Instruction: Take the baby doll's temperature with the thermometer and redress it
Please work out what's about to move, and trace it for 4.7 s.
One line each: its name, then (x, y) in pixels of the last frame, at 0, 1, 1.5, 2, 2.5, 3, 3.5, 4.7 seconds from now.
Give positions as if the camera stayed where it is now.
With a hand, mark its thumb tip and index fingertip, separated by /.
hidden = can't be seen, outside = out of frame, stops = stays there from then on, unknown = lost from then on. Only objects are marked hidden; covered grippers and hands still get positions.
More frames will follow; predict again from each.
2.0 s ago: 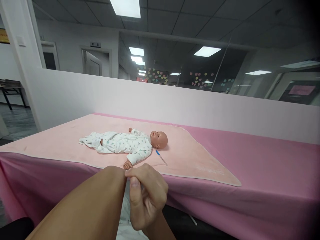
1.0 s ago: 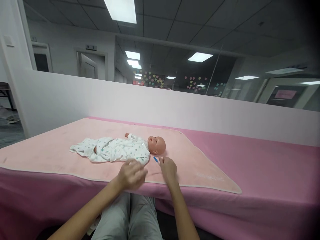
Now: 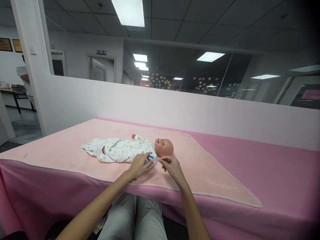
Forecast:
thermometer with blue tip: (155, 159) (182, 138) (165, 154) (165, 146) (170, 165) (165, 168) hidden (166, 169)
left hand: (152, 160)/(153, 155) (146, 161)/(147, 161) (146, 161)/(147, 161) (146, 161)/(148, 162) (146, 161)/(148, 162) (146, 160)/(148, 162) (148, 144)/(149, 143) (149, 144)/(150, 146)
right hand: (161, 158)/(160, 160) (174, 135)/(180, 147) (175, 140)/(178, 151) (176, 139)/(177, 151) (177, 159)/(179, 169) (166, 168)/(168, 171) (152, 147)/(151, 149) (151, 147)/(150, 148)

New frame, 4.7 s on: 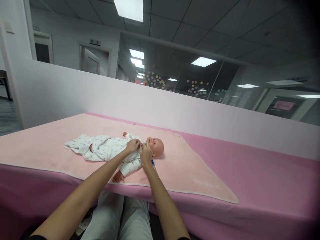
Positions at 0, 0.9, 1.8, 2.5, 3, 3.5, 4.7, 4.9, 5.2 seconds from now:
left hand: (140, 142)/(141, 144) (130, 145)/(132, 145) (130, 144)/(131, 144) (129, 145)/(132, 145) (121, 145)/(123, 147) (121, 144)/(123, 146) (131, 135)/(132, 135) (140, 143)/(140, 140) (139, 142)/(139, 143)
right hand: (142, 145)/(141, 147) (131, 147)/(131, 147) (132, 145)/(131, 146) (132, 144)/(132, 144) (125, 148)/(124, 148) (122, 147)/(122, 148) (151, 154)/(151, 154) (156, 166)/(159, 168) (163, 171)/(163, 174)

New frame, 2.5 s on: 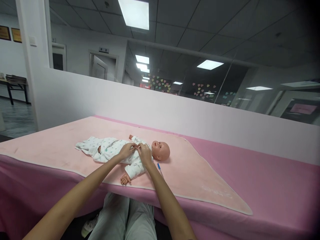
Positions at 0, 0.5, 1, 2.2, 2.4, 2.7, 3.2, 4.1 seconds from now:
thermometer with blue tip: (161, 171) (161, 171) (161, 171) (161, 171) (161, 171) (163, 173) (149, 146) hidden
left hand: (135, 148)/(138, 148) (127, 148)/(129, 149) (127, 147)/(129, 149) (137, 139)/(138, 138) (145, 146)/(145, 144) (145, 145)/(144, 147) (143, 139)/(142, 140) (138, 140)/(139, 137)
right hand: (138, 147)/(138, 147) (131, 151)/(131, 151) (129, 150)/(128, 150) (157, 158)/(157, 157) (162, 170)/(165, 173) (169, 176)/(169, 179) (151, 147)/(149, 148) (141, 147)/(143, 145)

